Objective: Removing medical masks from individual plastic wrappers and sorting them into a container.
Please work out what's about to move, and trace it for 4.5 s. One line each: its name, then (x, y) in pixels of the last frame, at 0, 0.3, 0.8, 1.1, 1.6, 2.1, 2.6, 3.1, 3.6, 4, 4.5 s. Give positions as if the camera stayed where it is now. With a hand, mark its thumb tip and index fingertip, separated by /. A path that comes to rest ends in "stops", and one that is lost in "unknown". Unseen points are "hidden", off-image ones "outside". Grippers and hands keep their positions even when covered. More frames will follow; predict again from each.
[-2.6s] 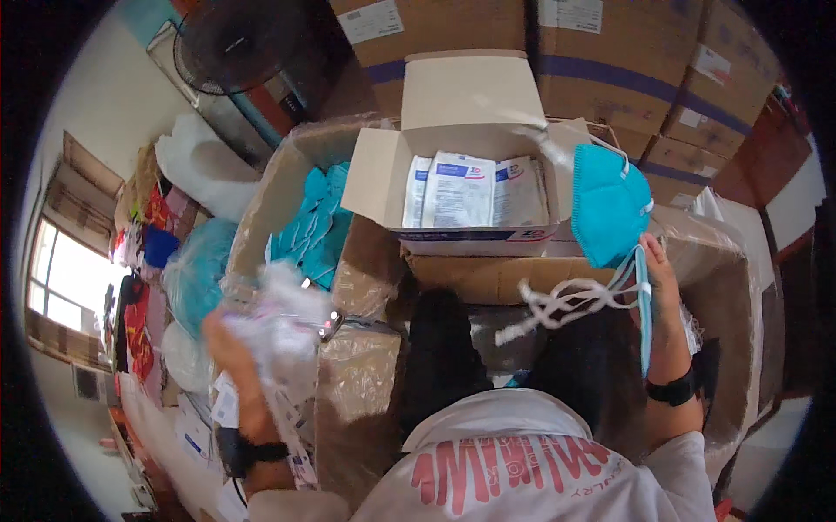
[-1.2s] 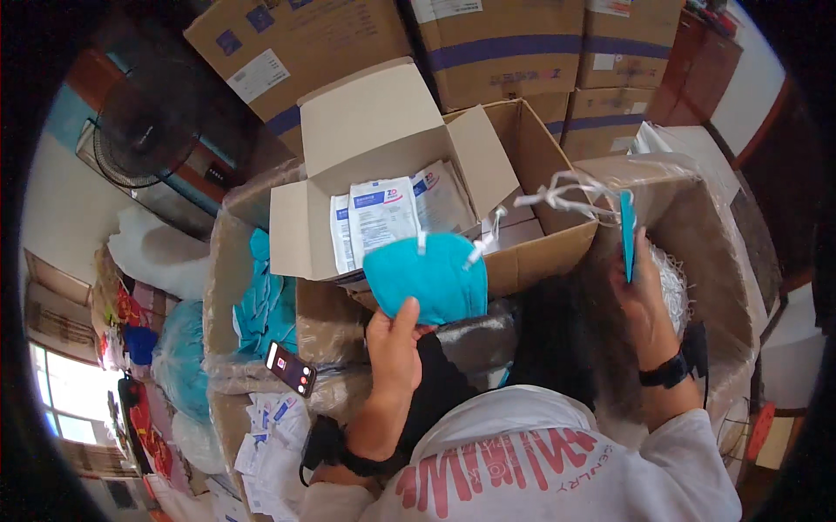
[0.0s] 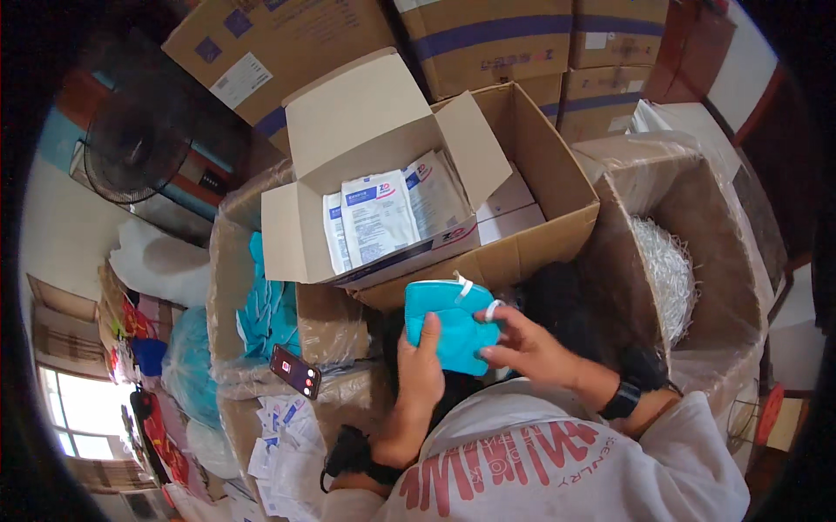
pair of teal masks: (451, 325) (447, 325) (454, 354) (398, 354) (363, 373) (390, 441) (434, 434) (437, 413) (440, 391) (390, 329) (354, 303)
bunch of white elastic straps: (515, 279) (496, 315) (462, 323) (444, 327) (442, 327) (463, 361) (471, 380) (484, 409) (422, 330) (418, 365) (418, 341)
left hand: (433, 315)/(441, 307) (434, 314)/(438, 298) (465, 280)/(456, 272) (392, 276)/(394, 295) (386, 312)/(378, 313) (450, 418)/(450, 392) (480, 395)/(479, 383) (497, 424)/(495, 429) (412, 322)/(423, 342) (322, 227)/(342, 255) (282, 231)/(309, 246)
right hand: (486, 349)/(483, 320) (490, 338)/(481, 292) (455, 338)/(466, 322) (501, 341)/(497, 341) (514, 300)/(506, 319) (491, 322)/(494, 319) (489, 397)/(485, 392) (542, 427)/(545, 426) (593, 314)/(591, 329) (443, 305)/(425, 344) (459, 351)/(448, 379)

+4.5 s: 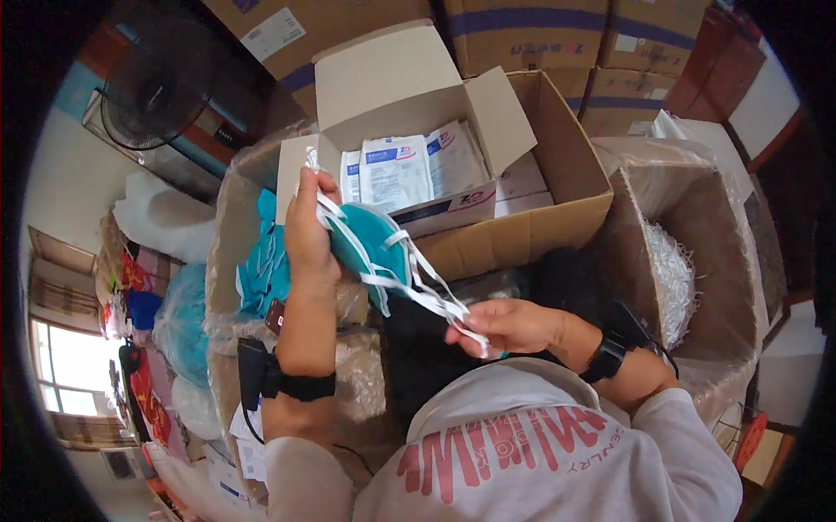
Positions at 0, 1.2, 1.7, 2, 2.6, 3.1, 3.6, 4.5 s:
pair of teal masks: (368, 248) (419, 413) (416, 390) (414, 375) (411, 357) (386, 316) (404, 316) (326, 183)
bunch of white elastic straps: (428, 294) (469, 375) (459, 390) (442, 319) (446, 316) (414, 298) (420, 293) (447, 305)
left hand: (306, 168)/(330, 187) (478, 387)/(465, 383) (469, 397)/(465, 395) (452, 335)/(453, 309) (433, 276)/(452, 291) (394, 235)/(407, 244) (406, 217)/(407, 250) (250, 126)/(288, 150)
right hand: (468, 311)/(452, 341) (489, 395)/(496, 393) (603, 351)/(610, 363) (513, 297)/(506, 305) (462, 283)/(437, 276) (496, 277)/(488, 244) (433, 299)/(436, 289) (463, 280)/(463, 283)

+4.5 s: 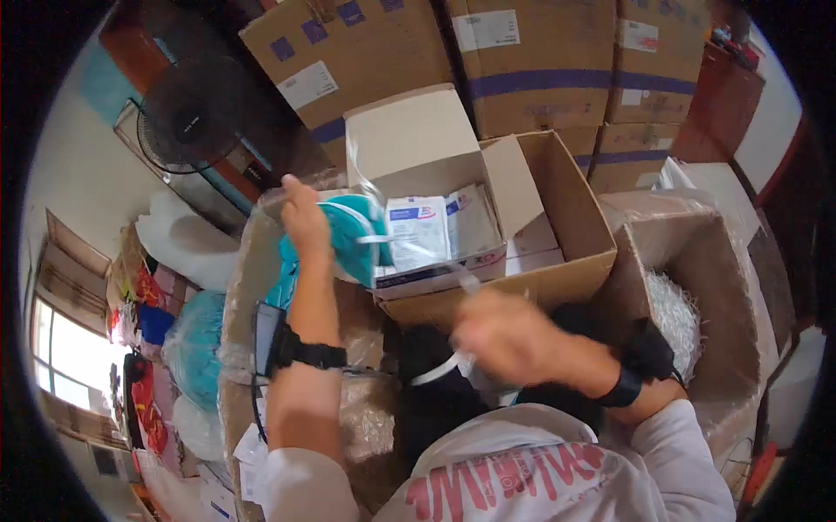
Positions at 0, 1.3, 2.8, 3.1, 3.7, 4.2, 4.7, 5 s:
pair of teal masks: (353, 238) (229, 273) hidden hidden hidden hidden hidden hidden
white plastic mask wrapper: (418, 231) (418, 231) (388, 178) (445, 260) (451, 380) (461, 406) (463, 354) (432, 324)
bunch of white elastic straps: (455, 350) (544, 334) hidden hidden hidden hidden hidden hidden
left hand: (287, 178)/(320, 204) (176, 259)/(186, 263) (372, 168)/(369, 160) (436, 257)/(435, 226) (476, 365)/(469, 359) (480, 355)/(479, 367) (478, 293)/(480, 303) (409, 245)/(415, 251)
right hand: (469, 330)/(469, 333) (567, 316)/(561, 315) (596, 288)/(595, 281) (524, 266)/(521, 214) (489, 375)/(500, 365) (499, 380)/(495, 370) (516, 355)/(524, 347) (541, 395)/(559, 383)

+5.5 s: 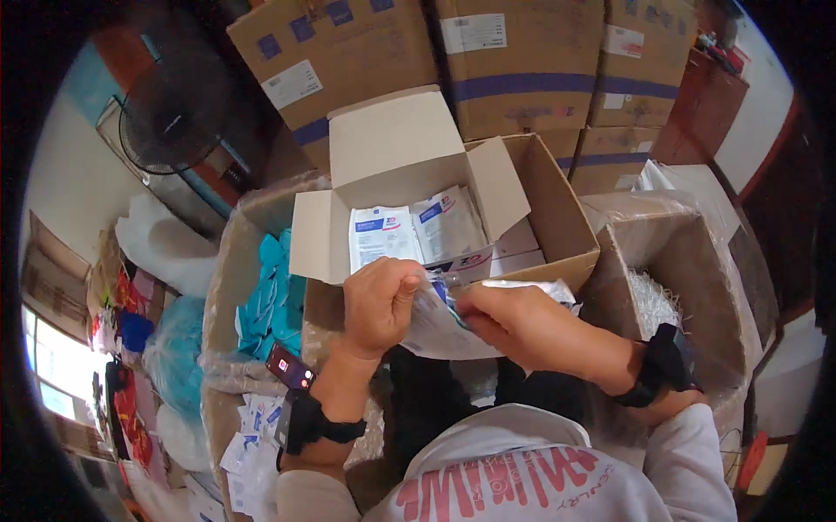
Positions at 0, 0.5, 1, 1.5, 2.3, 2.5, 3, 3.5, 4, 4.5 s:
pair of teal masks: (452, 308) (437, 303) (444, 310) (446, 308) (506, 366) (505, 362) (502, 361) (668, 209) (701, 200) (527, 273)
white plastic mask wrapper: (441, 324) (429, 323) (431, 327) (432, 325) (422, 329) (420, 325) (429, 323) (238, 404) (260, 448) (260, 448)
left hand: (421, 271)/(418, 272) (398, 270)/(396, 269) (397, 271)/(398, 272) (409, 276)/(407, 277) (392, 290)/(393, 287) (392, 286)/(393, 283) (412, 283)/(412, 282) (172, 408)/(171, 404) (298, 475)/(294, 479) (452, 332)/(467, 314)
right hand: (475, 326)/(468, 311) (462, 325)/(453, 304) (465, 329)/(456, 300) (465, 323)/(457, 305) (464, 318)/(452, 309) (461, 316)/(447, 302) (461, 305)/(461, 296) (669, 211)/(659, 203) (706, 199)/(696, 191) (564, 258)/(556, 264)

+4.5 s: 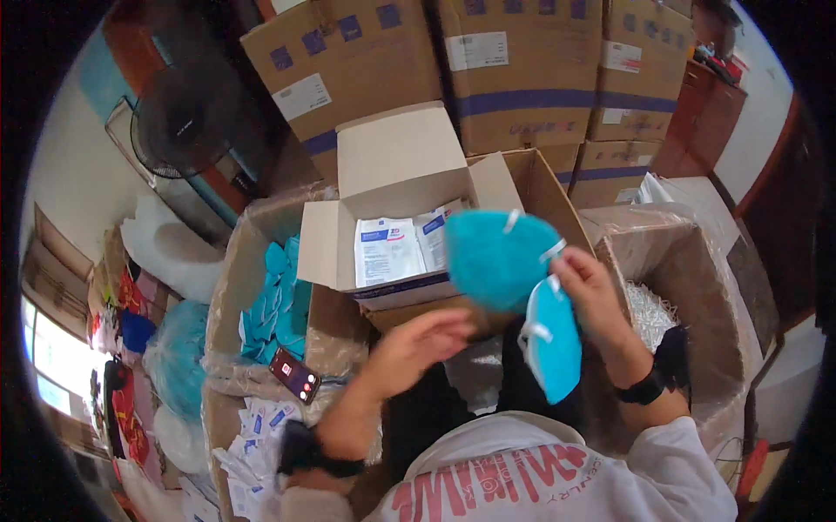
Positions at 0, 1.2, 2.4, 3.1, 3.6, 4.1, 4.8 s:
pair of teal masks: (520, 281) (467, 318) (381, 341) (406, 445) (410, 434) (412, 467) hidden
bunch of white elastic straps: (549, 258) hidden (448, 332) (465, 374) (452, 393) (452, 430) (470, 432)
left hand: (448, 336)/(463, 320) (449, 310)/(461, 302) (377, 263)/(384, 286) (444, 410)/(451, 408) (456, 404)/(448, 399) (464, 441)/(464, 448) (462, 436)/(459, 449)
right hand: (555, 266)/(547, 272) (496, 346)/(484, 332) (519, 338)/(511, 356) (498, 327)/(485, 344) (473, 396)/(470, 392) (472, 440)/(478, 442) (615, 368)/(616, 381)

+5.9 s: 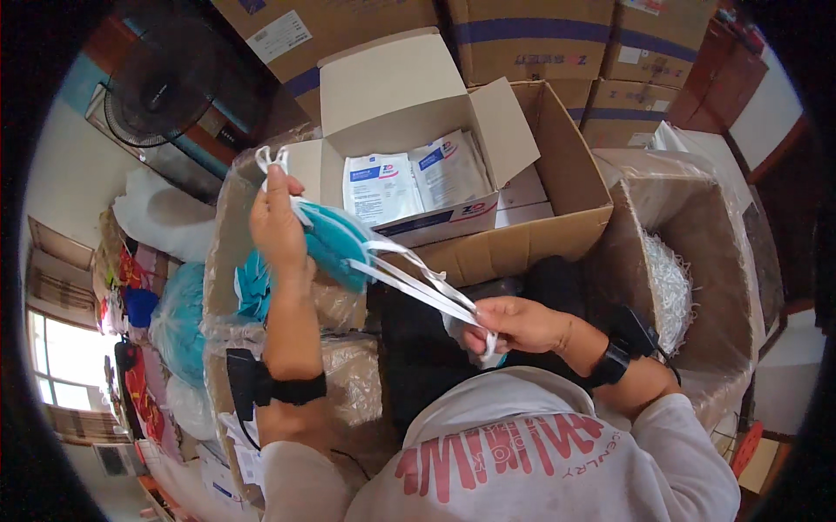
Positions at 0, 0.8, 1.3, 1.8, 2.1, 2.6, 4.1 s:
pair of teal masks: (334, 245) (427, 383) (415, 426) (424, 415) (432, 414) (403, 360) (414, 217)
bunch of white elastic straps: (425, 287) (451, 310) (444, 377) (456, 367) (463, 362) (441, 356) (484, 141)
left hand: (269, 169)/(295, 187) (464, 334)/(468, 298) (459, 383)/(461, 388) (481, 424)/(481, 422) (466, 375)/(470, 369) (424, 291)/(420, 296) (319, 125)/(365, 161)
right hand: (475, 313)/(471, 338) (458, 326)/(460, 325) (463, 392)/(468, 387) (572, 419)/(568, 419) (564, 341)/(560, 354) (473, 292)/(467, 276) (508, 153)/(479, 174)

